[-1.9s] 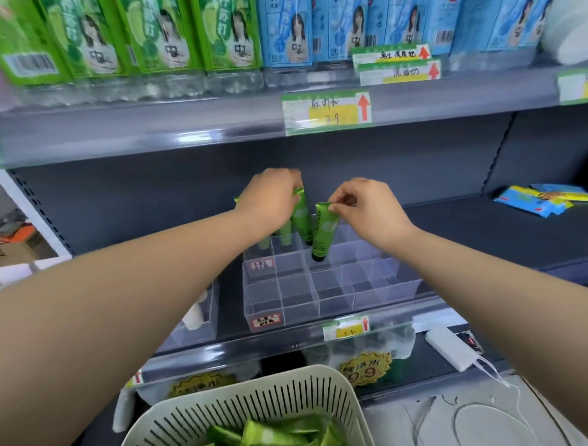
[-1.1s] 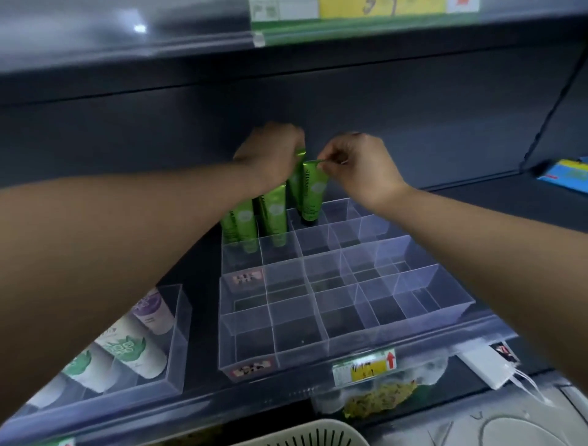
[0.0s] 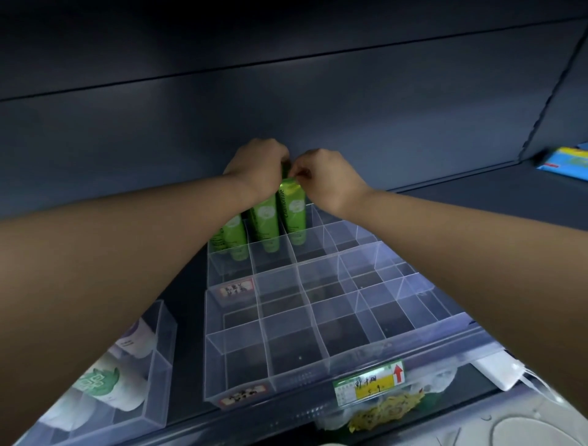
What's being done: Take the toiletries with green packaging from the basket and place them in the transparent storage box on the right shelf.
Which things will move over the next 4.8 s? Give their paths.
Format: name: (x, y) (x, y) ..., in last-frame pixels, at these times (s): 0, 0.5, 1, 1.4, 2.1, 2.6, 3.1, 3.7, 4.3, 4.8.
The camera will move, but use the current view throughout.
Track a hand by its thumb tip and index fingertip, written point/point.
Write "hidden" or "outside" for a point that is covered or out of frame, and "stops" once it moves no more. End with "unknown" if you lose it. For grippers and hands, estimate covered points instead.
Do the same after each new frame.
left hand: (270, 163)/(287, 166) (272, 165)/(269, 157) (269, 200)/(260, 156) (232, 244)/(215, 168) outside/(84, 395) outside outside outside outside outside
right hand: (305, 173)/(288, 179) (298, 181)/(290, 166) (267, 212)/(272, 160) (240, 247)/(252, 162) outside/(179, 376) outside outside outside outside outside

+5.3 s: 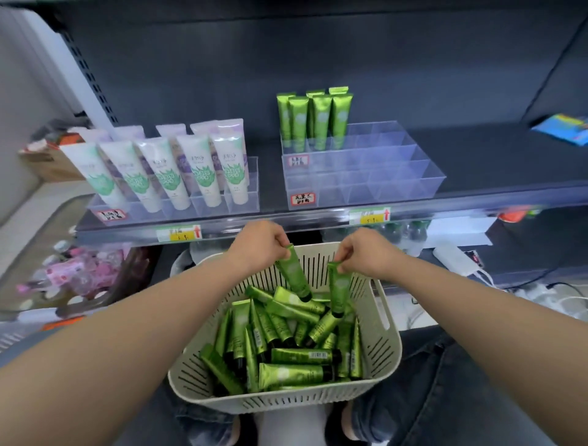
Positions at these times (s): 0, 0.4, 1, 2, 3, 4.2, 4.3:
green tube with black cap: (294, 273) (320, 220) (366, 126) (370, 86) (361, 108) (367, 90) (367, 90)
green tube with black cap: (339, 289) (358, 237) (399, 135) (383, 94) (366, 121) stops
left hand: (290, 254)/(288, 248) (317, 194)/(317, 189) (369, 92)/(369, 89) (374, 66)/(374, 63) (359, 84)/(365, 87) (368, 87)/(366, 62) (369, 87)/(365, 59)
right hand: (336, 270)/(332, 263) (360, 216)/(359, 209) (407, 114)/(407, 107) (393, 76)/(389, 73) (377, 93)/(367, 95) (370, 88)/(376, 58) (370, 88)/(376, 56)

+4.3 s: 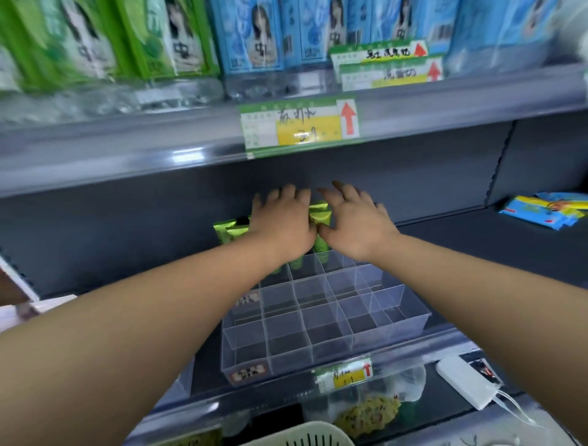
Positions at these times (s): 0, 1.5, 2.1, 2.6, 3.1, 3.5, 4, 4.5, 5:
green tube with black cap: outside outside outside outside outside outside outside outside (387, 438)
left hand: (315, 219)/(305, 186) outside outside outside outside outside outside outside (314, 361)/(302, 360)
right hand: (316, 222)/(317, 184) outside outside outside outside outside outside outside (387, 363)/(379, 352)

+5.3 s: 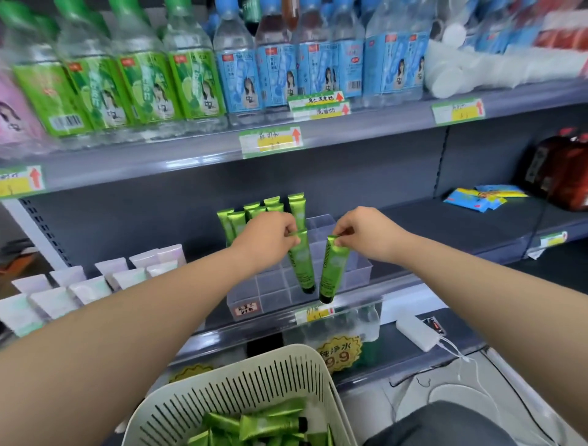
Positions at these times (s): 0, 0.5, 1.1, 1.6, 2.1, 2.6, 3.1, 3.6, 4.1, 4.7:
green tube with black cap: (302, 261) (314, 223) (317, 202) (316, 203) (315, 209) stops
green tube with black cap: (333, 269) (336, 227) (335, 203) (329, 201) (325, 213) stops
left hand: (298, 236)/(291, 236) (312, 201)/(308, 201) (316, 185)/(313, 184) (316, 187)/(314, 186) (314, 189)/(313, 190) (307, 189)/(312, 185) (310, 200)/(308, 185) (293, 222)/(289, 195) (261, 265)/(254, 229) (230, 386)/(222, 337)
right hand: (335, 238)/(332, 237) (340, 203)/(337, 205) (341, 185)/(337, 184) (333, 182)/(329, 181) (329, 194)/(321, 195) (333, 196)/(324, 190) (321, 207)/(319, 188) (304, 226)/(305, 194) (276, 274)/(277, 229) (248, 389)/(247, 328)

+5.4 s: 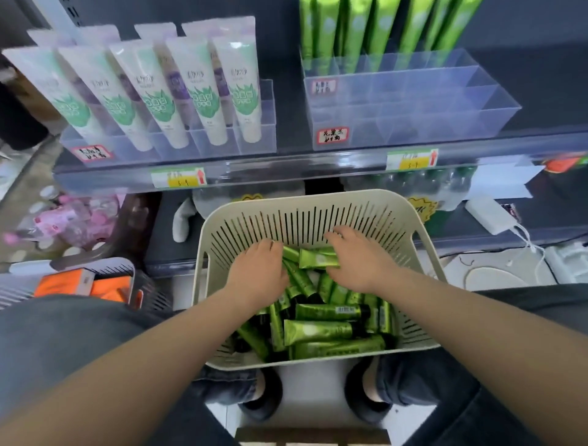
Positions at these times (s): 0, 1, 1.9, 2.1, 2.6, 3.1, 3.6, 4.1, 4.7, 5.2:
green tube with black cap: (277, 326) (277, 326) (277, 300) (282, 292) (304, 250) (340, 153) (350, 32) (331, 1) (318, 11) (312, 33)
green tube with black cap: (319, 259) (310, 264) (334, 253) (334, 246) (357, 215) (386, 145) (393, 61) (363, 30) (344, 16) (333, 33)
left hand: (287, 267)/(282, 247) (273, 284)/(267, 289) (280, 271)/(276, 273) (284, 260)/(279, 262) (308, 212)/(303, 210) (337, 108)/(335, 109) outside outside outside outside
right hand: (324, 267)/(323, 230) (312, 269)/(308, 253) (326, 236)/(326, 233) (331, 227)/(332, 227) (357, 188)/(360, 191) (401, 101)/(411, 110) (406, 6)/(411, 0) outside outside outside

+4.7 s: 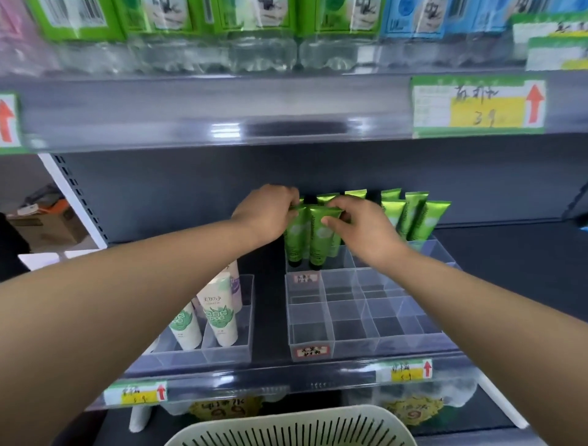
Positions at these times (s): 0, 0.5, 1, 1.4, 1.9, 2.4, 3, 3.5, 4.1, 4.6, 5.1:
green tube with black cap: (321, 237) (312, 241) (310, 245) (311, 244) (311, 244) (311, 244) (311, 244) (311, 244) (311, 244) hidden hidden
left hand: (296, 208)/(295, 206) (294, 216)/(294, 211) (285, 213)/(294, 206) (283, 220)/(285, 204) (288, 241)/(278, 212) (278, 314)/(265, 248) outside/(250, 370) outside outside outside outside
right hand: (323, 214)/(322, 203) (313, 221)/(312, 212) (315, 226)/(308, 217) (314, 226)/(310, 213) (300, 252)/(302, 214) (287, 308)/(299, 238) outside/(311, 365) outside outside outside outside

